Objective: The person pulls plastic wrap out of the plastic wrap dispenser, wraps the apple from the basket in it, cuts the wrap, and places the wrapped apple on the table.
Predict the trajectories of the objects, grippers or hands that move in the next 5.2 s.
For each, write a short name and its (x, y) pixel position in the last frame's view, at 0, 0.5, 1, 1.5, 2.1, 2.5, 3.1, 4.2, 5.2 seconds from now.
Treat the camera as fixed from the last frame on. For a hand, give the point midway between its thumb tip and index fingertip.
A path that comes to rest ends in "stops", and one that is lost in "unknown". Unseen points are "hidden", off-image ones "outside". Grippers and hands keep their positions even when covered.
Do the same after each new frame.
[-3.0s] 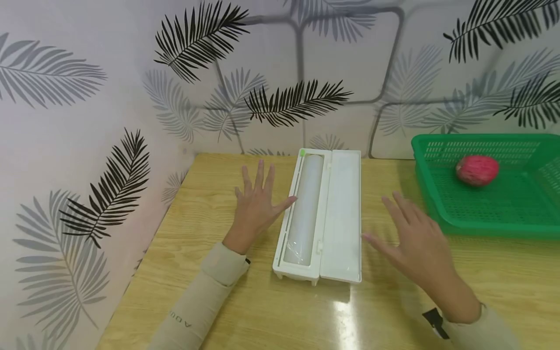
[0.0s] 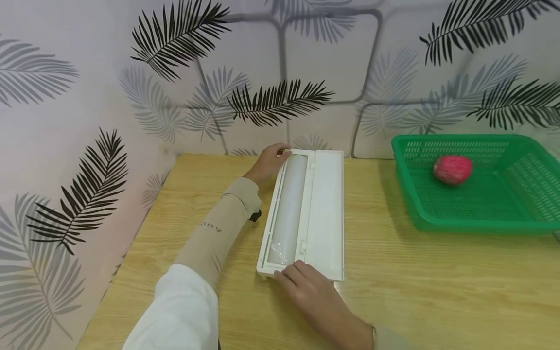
white plastic wrap dispenser: (303, 212) (307, 210) (318, 206) (323, 206) (316, 208) (315, 208) (314, 200) (316, 182) (317, 167)
left hand: (292, 152) (289, 153) (277, 155) (267, 162) (251, 179) (249, 184) (249, 201) (255, 195) (260, 177)
right hand: (284, 267) (291, 267) (329, 262) (360, 253) (353, 256) (360, 245) (369, 227) (370, 199) (371, 182)

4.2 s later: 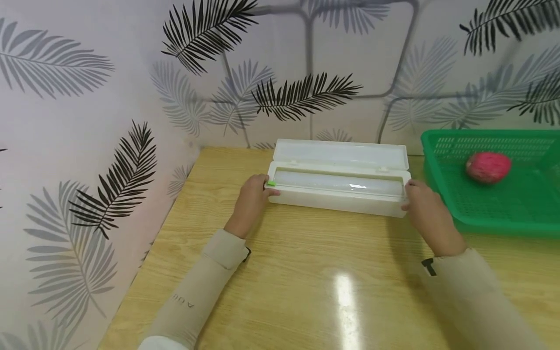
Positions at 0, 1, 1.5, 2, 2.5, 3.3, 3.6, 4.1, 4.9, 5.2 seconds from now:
white plastic wrap dispenser: (339, 178) (341, 163) stops
clear plastic wrap sheet: hidden hidden hidden hidden (341, 167) (342, 165) (340, 164) (340, 161) (343, 155) (343, 152)
left hand: (277, 190) (281, 172) (282, 169) (307, 168) (308, 163) (300, 160) (294, 159) (291, 153) (288, 143) (285, 138)
right hand: (397, 198) (397, 180) (396, 182) (369, 169) (369, 170) (377, 164) (380, 162) (384, 157) (396, 146) (400, 141)

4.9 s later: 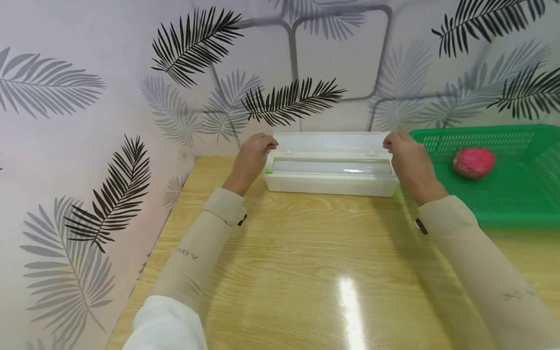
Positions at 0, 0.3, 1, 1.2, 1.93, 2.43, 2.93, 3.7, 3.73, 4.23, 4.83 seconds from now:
clear plastic wrap sheet: (332, 157) (331, 154) (332, 147) (332, 145) (334, 136) (334, 132) (335, 140) (336, 168) (336, 168) (339, 191) (338, 219)
left hand: (278, 148) (275, 143) (270, 131) (269, 128) (258, 111) (249, 103) (237, 121) (220, 164) (220, 164) (217, 203) (229, 251)
right hand: (382, 147) (385, 142) (392, 126) (396, 121) (410, 100) (429, 88) (440, 98) (461, 149) (461, 149) unknown

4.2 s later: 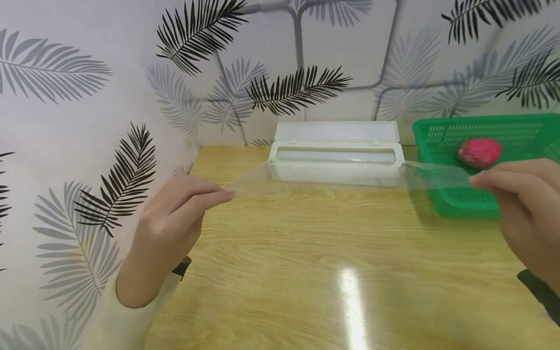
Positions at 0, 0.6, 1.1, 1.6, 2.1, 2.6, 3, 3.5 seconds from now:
clear plastic wrap sheet: (344, 176) (342, 205) (335, 218) (336, 219) (335, 222) (334, 225) (335, 230) (334, 234)
left hand: (223, 187) (235, 235) (241, 262) (263, 268) (271, 272) (273, 276) (276, 283) (277, 290)

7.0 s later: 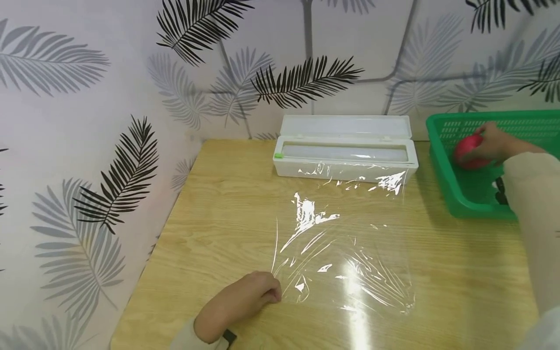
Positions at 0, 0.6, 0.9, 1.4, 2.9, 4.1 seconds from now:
red apple: (473, 152) (476, 122) (462, 119) (399, 152) (342, 232) (343, 231)
right hand: (457, 148) (460, 121) (444, 119) (385, 155) (329, 228) (388, 297)

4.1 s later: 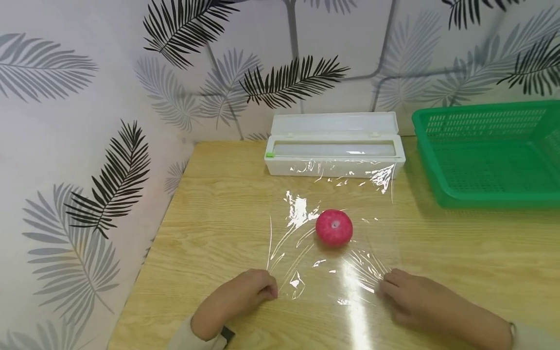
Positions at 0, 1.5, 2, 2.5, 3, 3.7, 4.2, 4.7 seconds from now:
red apple: (334, 228) (334, 228) (334, 228) (334, 228) (334, 228) (334, 225) (334, 220) (333, 213)
clear plastic wrap sheet: (333, 233) (336, 205) (335, 207) (334, 207) (334, 208) (333, 205) (333, 202) (335, 196)
left hand: (276, 287) (275, 216) (282, 209) (284, 211) (283, 212) (325, 230) (328, 213) (331, 211)
right hand: (379, 289) (393, 212) (381, 208) (377, 213) (376, 209) (339, 233) (334, 219) (331, 212)

